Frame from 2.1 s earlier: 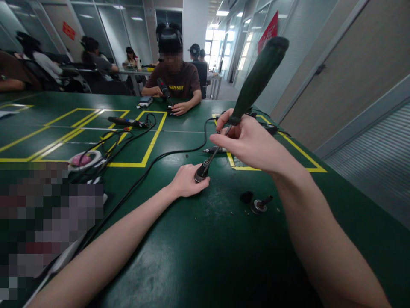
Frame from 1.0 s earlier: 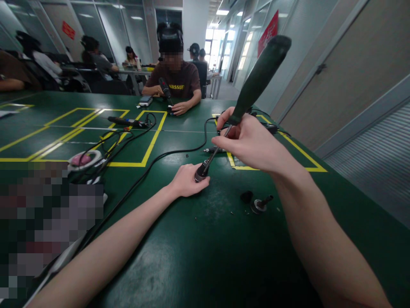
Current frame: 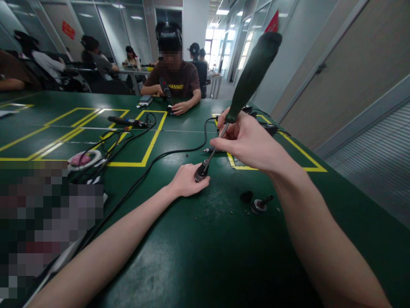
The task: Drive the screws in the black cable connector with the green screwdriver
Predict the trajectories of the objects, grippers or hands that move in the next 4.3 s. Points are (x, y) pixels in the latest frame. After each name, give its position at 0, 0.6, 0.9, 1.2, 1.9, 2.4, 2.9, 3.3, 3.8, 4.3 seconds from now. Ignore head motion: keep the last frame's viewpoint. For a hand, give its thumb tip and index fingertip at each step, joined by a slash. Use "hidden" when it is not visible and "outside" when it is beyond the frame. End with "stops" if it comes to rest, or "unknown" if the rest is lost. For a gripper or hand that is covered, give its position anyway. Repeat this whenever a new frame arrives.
green-handled screwdriver: (238, 102) (228, 101) (226, 101) (217, 100) stops
left hand: (208, 178)/(199, 179) (215, 175)/(203, 177) (216, 178)/(204, 177) (217, 179)/(204, 180) (213, 177)/(205, 181) (212, 179)/(203, 183) (211, 179)/(202, 183) (212, 178)/(202, 183) (212, 178)/(202, 183) (215, 179)/(203, 183)
right hand: (209, 146)/(218, 129) (206, 136)/(213, 121) (198, 137)/(207, 119) (201, 136)/(208, 111) (204, 131)/(205, 111) (200, 131)/(202, 123) (202, 131)/(203, 124) (203, 132)/(202, 119) (202, 133)/(201, 119) (203, 131)/(200, 112)

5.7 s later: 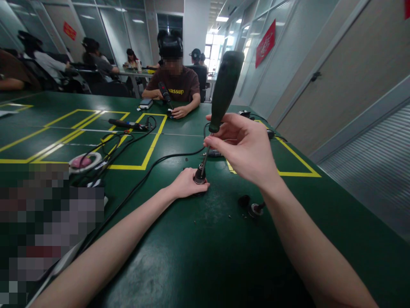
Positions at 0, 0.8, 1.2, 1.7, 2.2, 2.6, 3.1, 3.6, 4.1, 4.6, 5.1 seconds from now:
green-handled screwdriver: (217, 114) (217, 115) (213, 115) (211, 114) (208, 112) stops
left hand: (208, 186)/(204, 188) (212, 185)/(208, 182) (180, 127)/(196, 135) (218, 127)/(215, 122) (220, 127)/(208, 120) (205, 127)/(210, 119) (216, 135)/(211, 128) (213, 140)/(210, 137) (212, 142)/(206, 140) (212, 144)/(205, 139) (212, 147)/(211, 142)
right hand: (203, 141)/(203, 123) (204, 137)/(195, 119) (201, 137)/(191, 121) (195, 139)/(197, 152) (192, 188)/(192, 170) (193, 185)/(191, 177) stops

